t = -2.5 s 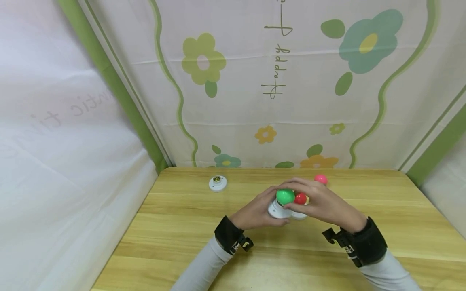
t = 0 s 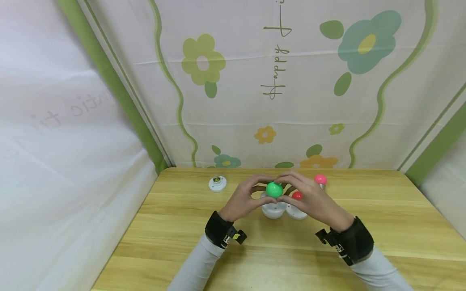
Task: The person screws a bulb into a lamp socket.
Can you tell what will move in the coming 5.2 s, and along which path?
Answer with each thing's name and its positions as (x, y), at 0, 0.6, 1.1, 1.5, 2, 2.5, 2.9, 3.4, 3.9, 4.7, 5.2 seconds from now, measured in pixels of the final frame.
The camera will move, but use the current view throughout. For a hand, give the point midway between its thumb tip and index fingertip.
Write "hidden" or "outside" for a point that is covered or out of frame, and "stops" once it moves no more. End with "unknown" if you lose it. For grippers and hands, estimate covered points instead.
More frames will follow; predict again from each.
green light bulb: (275, 190) (256, 184) (247, 184) (246, 190) (247, 195) stops
white lamp socket: (272, 205) (261, 197) (251, 196) (250, 201) (251, 205) stops
left hand: (276, 193) (261, 186) (251, 187) (250, 193) (252, 198) (253, 199) (253, 199) (252, 192) (240, 180) (220, 177) (219, 180)
right hand: (279, 195) (280, 191) (283, 191) (285, 192) (285, 194) (285, 194) (286, 194) (291, 192) (306, 181) (318, 176) (319, 178)

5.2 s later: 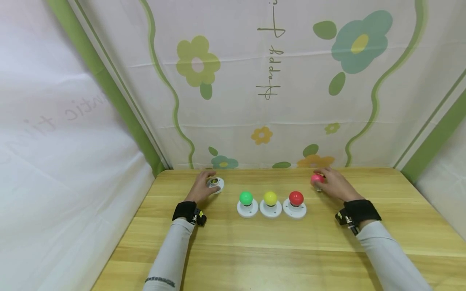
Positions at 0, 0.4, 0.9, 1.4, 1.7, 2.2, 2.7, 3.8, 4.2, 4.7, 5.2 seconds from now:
pink light bulb: (317, 179) (318, 178) (317, 178) (317, 178) (315, 177) (312, 177) (308, 177) (294, 175) (289, 176) (286, 176) (280, 176)
white lamp socket: (216, 184) (215, 183) (215, 184) (216, 184) (216, 184) (218, 184) (221, 185) (228, 181) (233, 182) (244, 187) (258, 193)
left hand: (217, 181) (217, 182) (217, 186) (219, 186) (219, 186) (221, 186) (224, 187) (232, 183) (239, 185) (252, 189) (265, 196)
right hand: (316, 178) (316, 178) (317, 178) (315, 176) (313, 177) (311, 177) (308, 177) (293, 178) (289, 179) (284, 179) (280, 180)

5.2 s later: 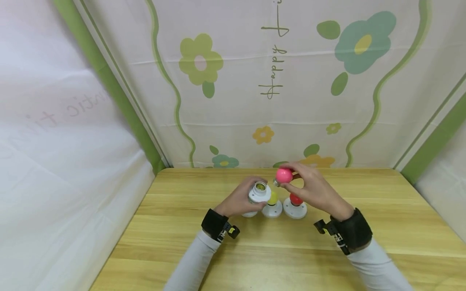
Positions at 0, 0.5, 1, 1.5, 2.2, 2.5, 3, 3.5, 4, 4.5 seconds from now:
pink light bulb: (284, 175) (276, 181) (273, 185) (272, 186) (274, 187) stops
white lamp socket: (260, 192) (267, 198) (267, 201) (268, 202) (269, 203) stops
left hand: (267, 195) (275, 201) (279, 198) (280, 198) (282, 199) (282, 198) (281, 198) (283, 203) (283, 202) (284, 199)
right hand: (281, 179) (275, 185) (272, 189) (272, 189) (271, 191) (269, 192) (272, 191) (273, 194) (272, 189) (275, 189)

